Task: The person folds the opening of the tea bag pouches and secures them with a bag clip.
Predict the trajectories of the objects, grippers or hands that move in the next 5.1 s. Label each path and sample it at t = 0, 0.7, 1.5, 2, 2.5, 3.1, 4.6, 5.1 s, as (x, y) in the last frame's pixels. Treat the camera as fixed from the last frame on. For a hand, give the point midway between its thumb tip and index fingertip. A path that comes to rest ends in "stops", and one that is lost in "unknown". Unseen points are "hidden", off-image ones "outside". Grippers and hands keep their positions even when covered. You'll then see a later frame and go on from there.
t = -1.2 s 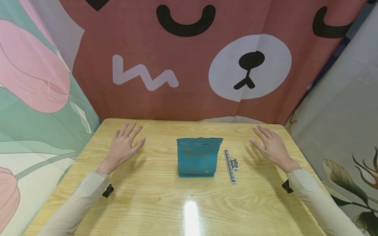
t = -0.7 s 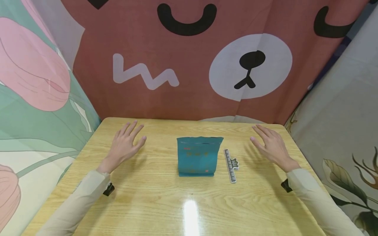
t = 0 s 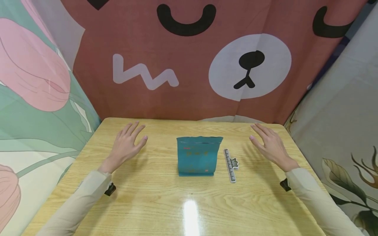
right hand: (253, 132) (250, 131) (247, 130) (247, 130) (247, 128) (248, 126) (237, 129) (235, 130)

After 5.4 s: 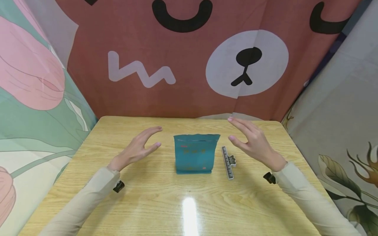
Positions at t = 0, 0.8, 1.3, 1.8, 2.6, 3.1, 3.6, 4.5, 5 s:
left hand: (163, 137) (166, 133) (170, 132) (178, 133) (192, 133) (201, 132) (212, 136) (212, 133) (211, 130)
right hand: (231, 129) (225, 133) (221, 135) (217, 137) (217, 136) (217, 136) (217, 136) (219, 135) (218, 132)

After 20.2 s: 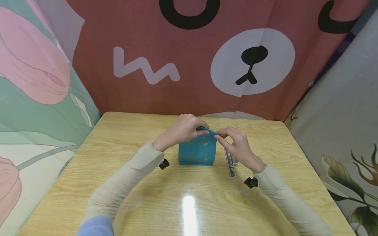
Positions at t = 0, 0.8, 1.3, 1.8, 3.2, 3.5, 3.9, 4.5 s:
right hand: (218, 137) (218, 137) (219, 137) (221, 138) (225, 144) (225, 144) (226, 146) (227, 147)

